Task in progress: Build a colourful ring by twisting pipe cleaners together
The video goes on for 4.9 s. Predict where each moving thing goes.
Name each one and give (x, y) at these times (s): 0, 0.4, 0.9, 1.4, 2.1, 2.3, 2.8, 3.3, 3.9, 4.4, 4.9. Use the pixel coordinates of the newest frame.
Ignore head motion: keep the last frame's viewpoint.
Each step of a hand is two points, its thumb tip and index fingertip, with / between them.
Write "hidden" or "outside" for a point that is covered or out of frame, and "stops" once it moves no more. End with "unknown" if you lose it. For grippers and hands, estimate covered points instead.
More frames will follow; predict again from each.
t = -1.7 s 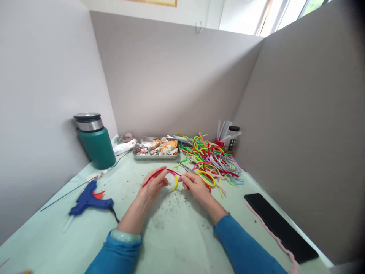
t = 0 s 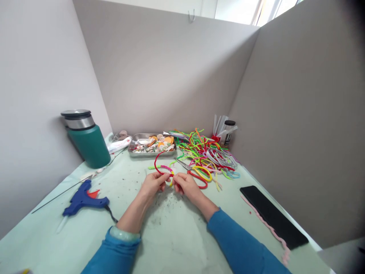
red pipe cleaner: (156, 165) (157, 165) (149, 164) (144, 163) (141, 159) stops
scissors with red and yellow handles: (193, 171) (193, 171) (193, 172) (187, 176) (185, 181) stops
left hand: (171, 173)/(170, 179) (171, 174)/(170, 180) (163, 168)/(164, 175) (158, 166)/(159, 172) (157, 166)/(157, 169) stops
right hand: (174, 177)/(174, 185) (175, 175)/(175, 180) (197, 175)/(196, 171) (184, 182)/(183, 172) (185, 186)/(181, 175) (185, 185)/(181, 176) (185, 185)/(181, 175) (183, 185)/(180, 176) (184, 185)/(180, 176) (179, 189)/(177, 179) (178, 190)/(177, 179)

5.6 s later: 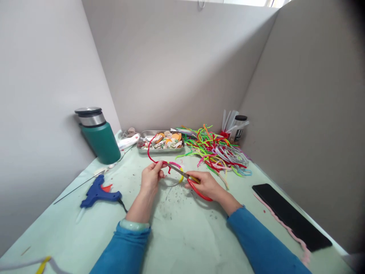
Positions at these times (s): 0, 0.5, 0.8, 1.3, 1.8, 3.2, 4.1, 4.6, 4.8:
left hand: (165, 161)/(165, 163) (173, 168)/(170, 166) (171, 170)/(170, 169) (169, 167)/(169, 170) (169, 168)/(169, 172) (171, 166)/(172, 168) (163, 160)/(165, 164) stops
right hand: (187, 185)/(184, 178) (187, 184)/(185, 174) (187, 184)/(186, 172) (186, 184)/(186, 170) (186, 184)/(185, 174) (182, 185)/(184, 173) (182, 186)/(182, 175) (182, 185)/(183, 172) (183, 184)/(184, 172)

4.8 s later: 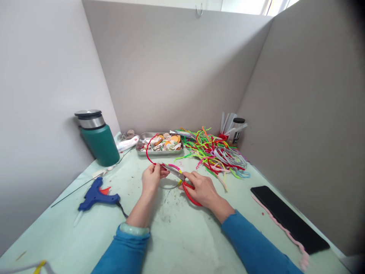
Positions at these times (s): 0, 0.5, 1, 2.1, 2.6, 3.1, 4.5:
right hand: (182, 187)/(183, 174) (181, 188)/(182, 175) (181, 188)/(182, 177) (182, 189)/(180, 181) stops

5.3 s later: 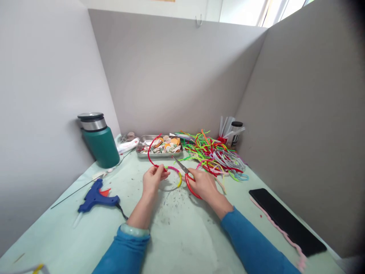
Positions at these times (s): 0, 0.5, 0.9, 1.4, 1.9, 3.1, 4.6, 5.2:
red pipe cleaner: (149, 156) (149, 156) (153, 155) (157, 154) (159, 155) (191, 160) (191, 164) (191, 168)
scissors with red and yellow handles: (189, 174) (192, 169) (200, 176) (185, 166) (205, 178) (215, 179) stops
left hand: (164, 165)/(164, 169) (163, 167)/(162, 169) (164, 167)/(164, 170) (163, 167)/(163, 168) (162, 169)/(162, 168) (184, 180)/(182, 186) (174, 172)/(174, 167) (174, 176)/(176, 178)
right hand: (186, 177)/(189, 176) (189, 170)/(193, 169) (195, 179)/(201, 173) (183, 166)/(188, 166) (207, 183)/(207, 175) (187, 165)/(187, 174) (187, 166)/(186, 174) (194, 163)/(194, 165)

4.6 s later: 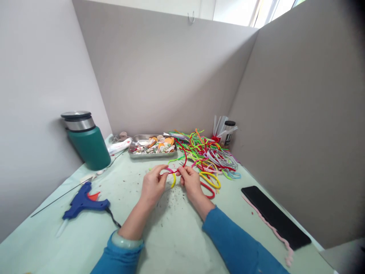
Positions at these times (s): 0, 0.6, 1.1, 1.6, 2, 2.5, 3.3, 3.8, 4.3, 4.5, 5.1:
red pipe cleaner: (185, 164) (185, 167) (188, 167) (190, 168) (174, 161) (185, 167) (184, 168) (184, 168) (187, 167) (188, 166) (178, 160)
left hand: (167, 172)/(168, 167) (167, 176)/(170, 178) (166, 176)/(168, 178) (167, 177)/(169, 180) (168, 174)/(170, 176) (172, 177)/(173, 183) (169, 180)/(172, 186) (169, 183)/(174, 184) (165, 182)/(171, 178) (166, 179)/(170, 172) (167, 176)/(168, 168)
right hand: (181, 166)/(179, 174) (188, 163)/(187, 165) (197, 159)/(198, 161) (203, 159)/(203, 162) (189, 160)/(188, 159) (178, 168)/(179, 174) (180, 167)/(179, 175) (183, 164)/(180, 168) (194, 160)/(193, 161) (196, 160)/(195, 160) (186, 163)/(184, 164)

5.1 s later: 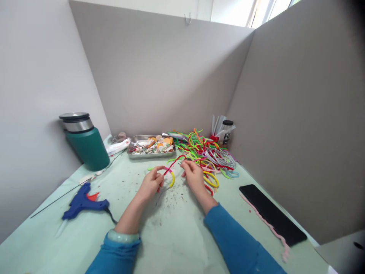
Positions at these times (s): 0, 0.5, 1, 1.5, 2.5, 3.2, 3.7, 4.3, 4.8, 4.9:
red pipe cleaner: (176, 160) (180, 165) (183, 170) (184, 170) (187, 173) (187, 173) (187, 173) (187, 173) (186, 174) (184, 172)
grey hoop wrapped in yellow, pink and green: (172, 174) (172, 174) (172, 174) (172, 173) (167, 160) stops
left hand: (165, 176)/(167, 168) (168, 175)/(168, 180) (163, 177)/(166, 180) (165, 183)/(166, 185) (170, 175)/(170, 173) (168, 172)/(169, 176) (168, 172)/(169, 174) (169, 172)/(169, 176) (167, 171)/(167, 175) (166, 171)/(166, 175)
right hand: (184, 163)/(182, 163) (174, 175)/(169, 172) (174, 176)/(169, 175) (177, 174)/(173, 172) (174, 174)/(172, 176) (173, 175)/(172, 176) (173, 174)/(173, 175) (174, 175)/(173, 177) (171, 176)/(171, 183) (174, 172)/(172, 182)

